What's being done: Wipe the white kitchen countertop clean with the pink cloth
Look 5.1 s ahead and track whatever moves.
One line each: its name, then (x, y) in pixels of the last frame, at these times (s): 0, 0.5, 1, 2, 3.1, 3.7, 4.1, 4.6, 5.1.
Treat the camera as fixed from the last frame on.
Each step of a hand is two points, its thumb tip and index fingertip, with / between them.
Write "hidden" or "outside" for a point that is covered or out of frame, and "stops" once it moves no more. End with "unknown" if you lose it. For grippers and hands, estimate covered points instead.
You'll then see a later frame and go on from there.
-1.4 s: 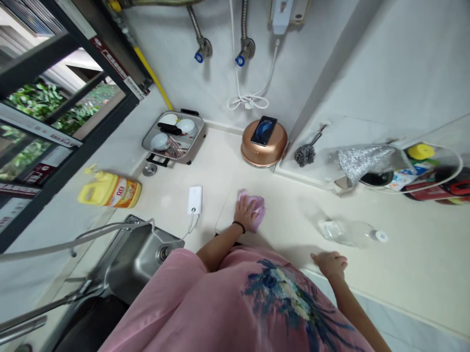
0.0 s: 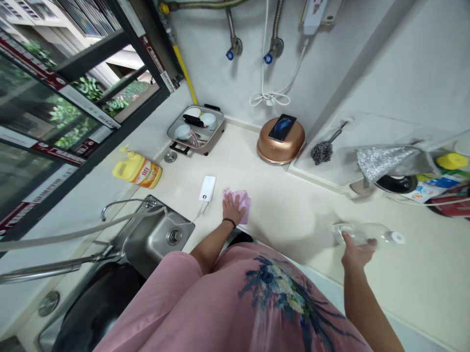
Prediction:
pink cloth: (237, 205) (230, 195) (229, 194) (271, 186) (253, 187) (301, 235) (297, 195) (260, 192) (302, 239)
clear plastic bottle with white cap: (363, 235) (311, 227) (276, 212) (361, 242) stops
left hand: (244, 209)/(237, 196) (232, 195)/(229, 186) (233, 196)/(229, 187) (276, 190)/(275, 181) (258, 191)/(253, 182) (304, 246)/(312, 233) (301, 201)/(302, 191) (267, 197)/(262, 186) (301, 245)/(310, 236)
right hand: (344, 229)/(367, 234) (306, 231)/(314, 221) (279, 226)/(286, 212) (318, 267)/(344, 271) (314, 266)/(345, 268) (318, 271)/(345, 273) (318, 269)/(345, 272) (316, 272)/(344, 272) (316, 266)/(345, 271)

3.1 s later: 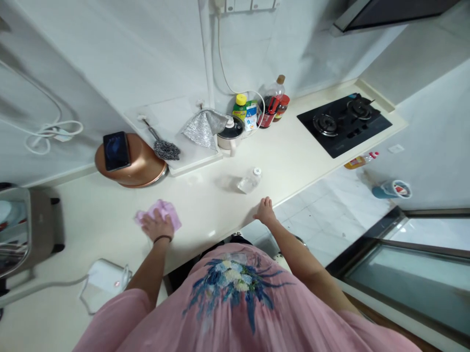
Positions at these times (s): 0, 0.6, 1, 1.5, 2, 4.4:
pink cloth: (159, 217) (227, 209) (199, 185) (169, 214) (229, 210) (205, 177)
white power bank with cable: (109, 277) (109, 277) (109, 277) (109, 277) (109, 277) (164, 233)
left hand: (166, 216)/(155, 212) (233, 214)/(230, 200) (205, 187)/(200, 179) (179, 211)/(167, 208) (232, 215)/(231, 203) (173, 236)/(157, 226)
right hand: (249, 217)/(260, 198) (253, 216)/(263, 200) (252, 216)/(263, 199) (253, 218)/(262, 200) (249, 216)/(262, 199) (192, 195)/(192, 186)

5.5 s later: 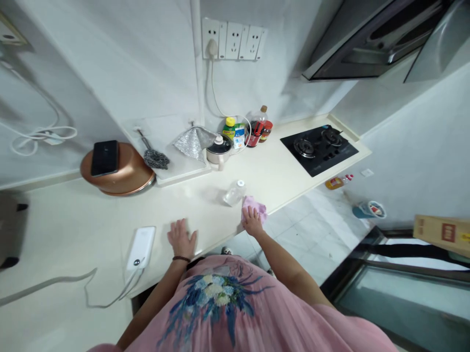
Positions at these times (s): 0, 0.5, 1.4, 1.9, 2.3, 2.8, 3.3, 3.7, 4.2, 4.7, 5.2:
pink cloth: (254, 210) (254, 209) (255, 208) (267, 199) (255, 182) (206, 188) (274, 189) (228, 177) (254, 166) (278, 191) (240, 206)
clear plastic bottle with white cap: (234, 193) (234, 193) (234, 193) (221, 203) (202, 227) (202, 227) (208, 209) (209, 207) (209, 205) (212, 192) (214, 181)
white power bank with cable: (140, 248) (144, 241) (179, 225) (179, 225) (179, 225) (179, 225) (179, 225) (179, 225) (179, 225) (179, 225) (183, 219)
left hand: (193, 230)/(184, 219) (155, 239)/(136, 238) (230, 211)/(214, 193) (227, 209)/(214, 198) (209, 232)/(194, 222) (209, 232)/(196, 221) (213, 215)/(199, 203) (214, 213)/(200, 203) (214, 211)/(199, 201) unknown
right hand: (244, 222)/(244, 210) (247, 224)/(243, 212) (247, 221)/(246, 208) (259, 209)/(258, 198) (245, 188)/(247, 180) (202, 201)/(197, 192) (263, 195)/(264, 187) (222, 185)/(219, 177) (248, 173)/(247, 167) (268, 194)/(269, 187) (236, 220)/(231, 211)

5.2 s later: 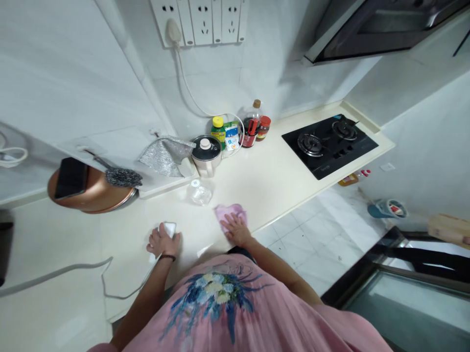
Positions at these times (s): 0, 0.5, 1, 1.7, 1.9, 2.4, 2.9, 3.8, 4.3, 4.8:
pink cloth: (231, 217) (265, 203) (244, 207) (251, 201) (249, 200) (241, 198) (256, 220) (259, 203) (249, 206) (246, 202)
white power bank with cable: (166, 236) (171, 234) (183, 230) (179, 236) stops
left hand: (176, 232)/(161, 224) (177, 234)/(165, 224) (191, 231)/(179, 219) (206, 231)/(205, 220) (211, 232)/(214, 224) (229, 223)/(228, 210) (247, 209)/(246, 201) (247, 201)/(252, 197) (240, 194)/(246, 194) (242, 210)/(248, 200)
right hand: (227, 234)/(222, 223) (253, 208)/(256, 199) (237, 216)/(233, 213) (268, 211)/(268, 206) (255, 212)/(253, 208) (250, 207)/(250, 209) (257, 210)/(257, 206) (268, 201)/(269, 201) (260, 198)/(262, 199) (261, 215)/(256, 206)

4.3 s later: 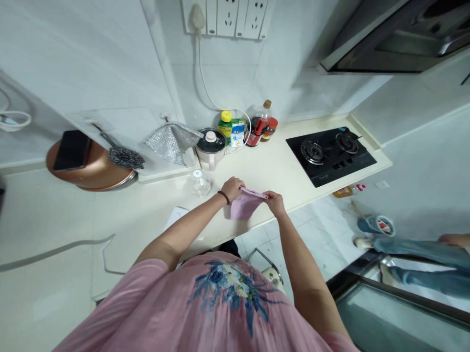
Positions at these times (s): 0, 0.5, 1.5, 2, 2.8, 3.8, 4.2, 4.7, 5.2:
pink cloth: (247, 203) (243, 200) (255, 200) (256, 201) (283, 188) (293, 189) (281, 157) (296, 169) (287, 168)
clear plastic bottle with white cap: (200, 183) (200, 183) (203, 180) (218, 175) stops
white power bank with cable: (176, 221) (176, 221) (176, 221) (177, 218) (214, 205) (231, 207) stops
left hand: (239, 191)/(245, 191) (239, 207)/(245, 198) (208, 191)/(195, 180) (186, 220)/(175, 206) (218, 209)/(210, 196) (296, 194)/(299, 186) (286, 160)/(286, 154) (300, 174)/(300, 167) (291, 173)/(291, 165)
right hand: (258, 198)/(260, 199) (256, 214)/(252, 205) (261, 204)/(261, 200) (274, 207)/(263, 201) (281, 197)/(279, 193) (321, 208)/(313, 206) (324, 200)/(317, 200) (341, 176)/(340, 182) (348, 171)/(347, 175)

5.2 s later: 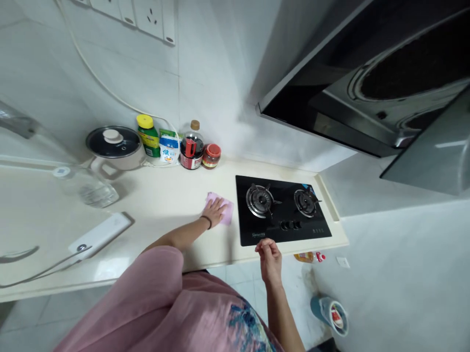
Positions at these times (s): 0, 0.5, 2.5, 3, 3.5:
pink cloth: (219, 208) (191, 181) (155, 180) (200, 180) hidden
left hand: (222, 216)/(228, 206) (196, 186)/(195, 177) (166, 183)/(161, 177) (211, 191)/(209, 183) unknown
right hand: (262, 242)/(262, 247) (262, 223)/(260, 230) (256, 225)/(255, 238) (251, 233)/(249, 242) (266, 231)/(265, 240)

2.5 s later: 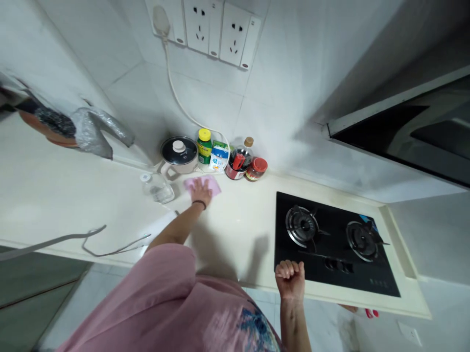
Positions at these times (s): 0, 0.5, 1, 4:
pink cloth: (203, 186) (241, 192) hidden (256, 244)
left hand: (211, 190)/(208, 183) (250, 205)/(249, 196) unknown
right hand: (300, 260)/(297, 275) (293, 268)/(289, 277) (313, 272)/(310, 282) (300, 310)/(301, 315)

